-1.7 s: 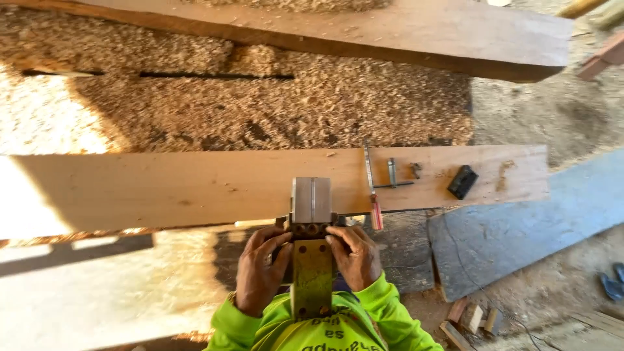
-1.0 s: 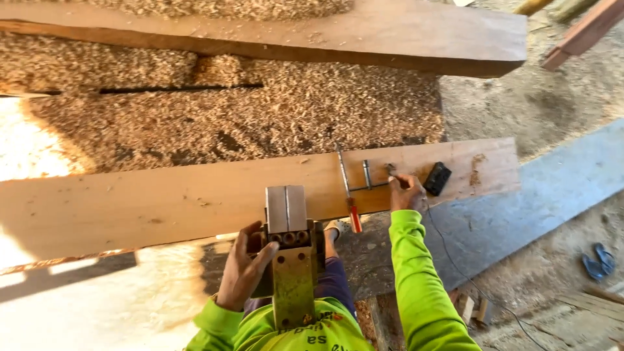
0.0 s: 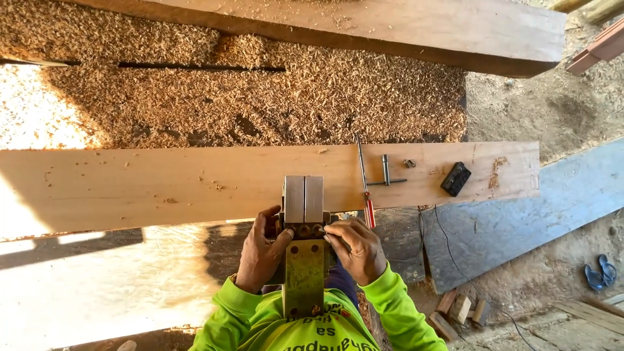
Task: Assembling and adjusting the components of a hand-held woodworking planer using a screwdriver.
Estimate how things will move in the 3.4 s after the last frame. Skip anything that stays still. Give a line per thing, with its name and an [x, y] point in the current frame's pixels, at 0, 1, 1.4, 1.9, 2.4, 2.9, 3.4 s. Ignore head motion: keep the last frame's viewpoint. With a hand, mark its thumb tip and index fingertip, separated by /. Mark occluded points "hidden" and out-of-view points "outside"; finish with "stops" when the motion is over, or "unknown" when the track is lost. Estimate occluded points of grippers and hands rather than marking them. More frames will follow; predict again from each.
hand-held electric planer: [304, 246] [301, 237] [304, 236] [299, 235] [278, 223] [275, 217] [270, 214]
left hand: [289, 231]/[279, 209] [288, 223]/[276, 200] [290, 221]/[280, 200] [284, 219]/[280, 198] [258, 206]/[256, 185] [251, 205]/[243, 185] [247, 202]/[238, 181]
right hand: [329, 238]/[330, 227] [321, 229]/[319, 220] [319, 227]/[320, 218] [305, 216]/[316, 213] [309, 218]/[312, 212] [300, 221]/[312, 217] [296, 221]/[310, 218]

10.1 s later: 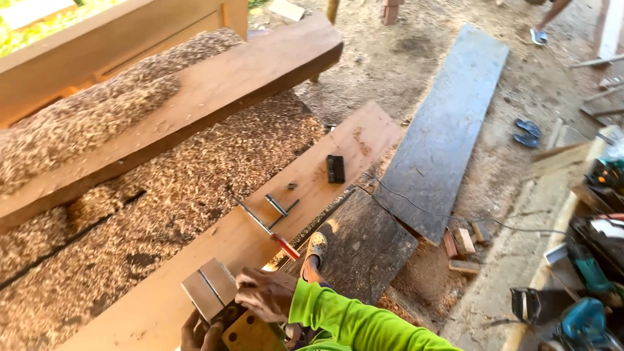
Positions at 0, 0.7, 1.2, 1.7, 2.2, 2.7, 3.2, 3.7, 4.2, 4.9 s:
hand-held electric planer: [234, 318] [247, 316] [255, 323] [256, 321] [257, 321] [257, 322] [257, 323] [256, 320] [257, 319] [253, 325]
small metal bolt: [291, 186] [291, 186] [291, 186] [291, 186] [291, 186] [291, 186] [291, 186] [295, 189] [294, 189] [219, 325]
left hand: [217, 324]/[201, 310] [227, 319]/[211, 303] [234, 323]/[219, 303] [234, 321]/[219, 303] [233, 327]/[222, 303] [230, 329]/[221, 304] [231, 330]/[222, 306] [226, 330]/[219, 304] [227, 329]/[220, 304] [233, 327]/[224, 301]
right hand: [242, 310]/[244, 301] [250, 305]/[252, 296] [257, 303]/[253, 298] [258, 302]/[255, 296] [258, 303]/[256, 296] [260, 301]/[258, 295] [257, 302]/[257, 297] [296, 189]/[294, 184] [295, 188]/[295, 182] [240, 319]/[234, 312]

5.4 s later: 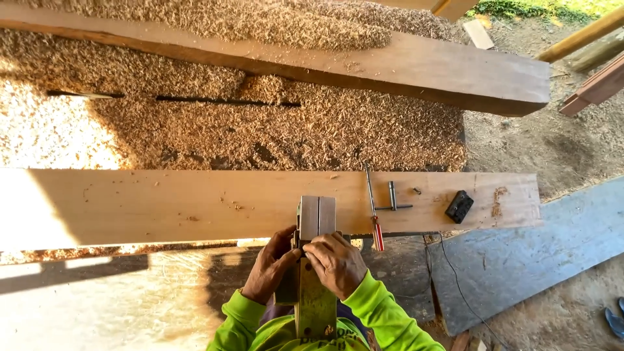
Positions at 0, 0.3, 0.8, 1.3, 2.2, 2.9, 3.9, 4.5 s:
left hand: [297, 253]/[298, 229] [297, 253]/[299, 229] [296, 255]/[297, 228] [295, 251]/[295, 225] [285, 248]/[286, 225] [286, 247]/[287, 224] [286, 246]/[286, 224] [295, 253]/[296, 227]
right hand: [309, 256]/[309, 249] [302, 252]/[310, 246] [304, 253]/[308, 245] [304, 252]/[312, 246] [298, 250]/[310, 245] [300, 251]/[309, 246] stops

